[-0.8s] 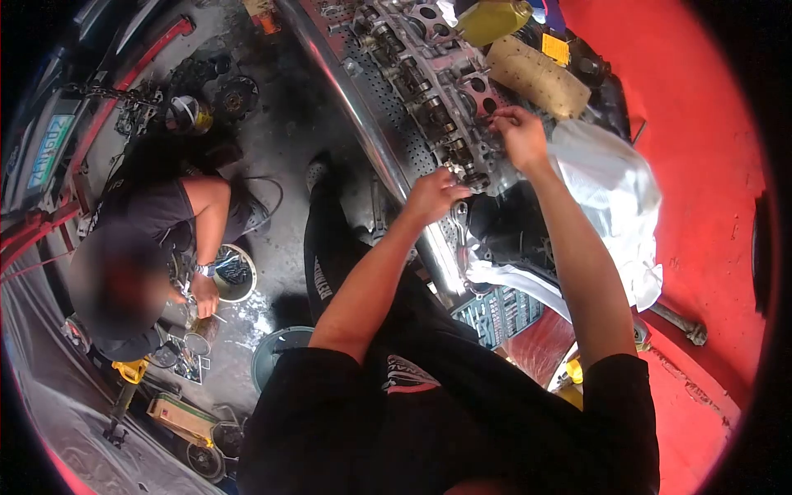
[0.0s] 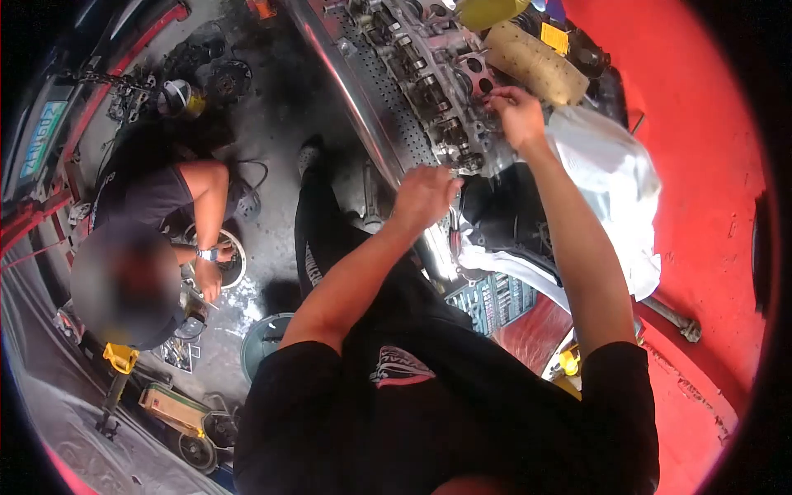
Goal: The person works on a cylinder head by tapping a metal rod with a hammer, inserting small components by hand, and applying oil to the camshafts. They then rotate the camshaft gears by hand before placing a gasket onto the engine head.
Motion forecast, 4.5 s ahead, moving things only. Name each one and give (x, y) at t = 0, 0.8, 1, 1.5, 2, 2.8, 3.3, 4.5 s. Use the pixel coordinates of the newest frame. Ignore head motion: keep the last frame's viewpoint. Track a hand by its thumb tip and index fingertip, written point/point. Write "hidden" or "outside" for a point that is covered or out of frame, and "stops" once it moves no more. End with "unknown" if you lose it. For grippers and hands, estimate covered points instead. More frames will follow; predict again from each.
left hand: (457, 181)/(445, 182) (481, 168)/(452, 162) (447, 171)/(430, 171) (467, 174)/(468, 168) (472, 167)/(466, 167) (466, 171)/(462, 169) (423, 178)/(414, 173) (447, 181)/(437, 179)

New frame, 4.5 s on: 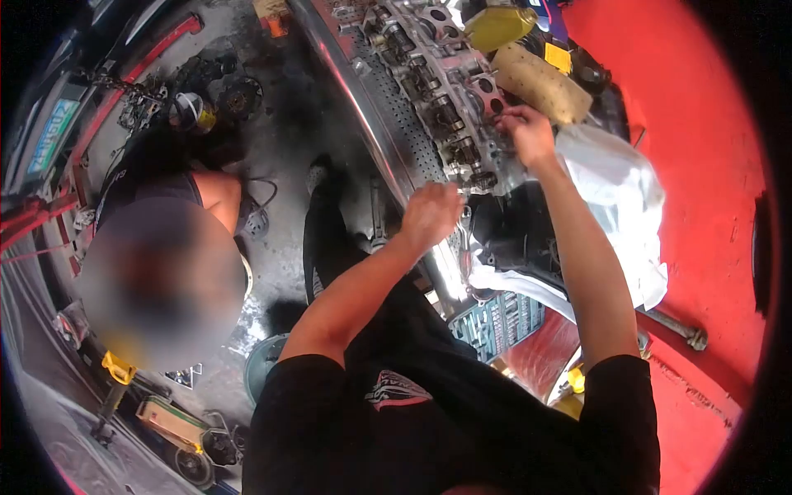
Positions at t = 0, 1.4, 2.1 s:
left hand: (460, 199)/(450, 197) (481, 191)/(478, 186) (485, 183)/(463, 189)

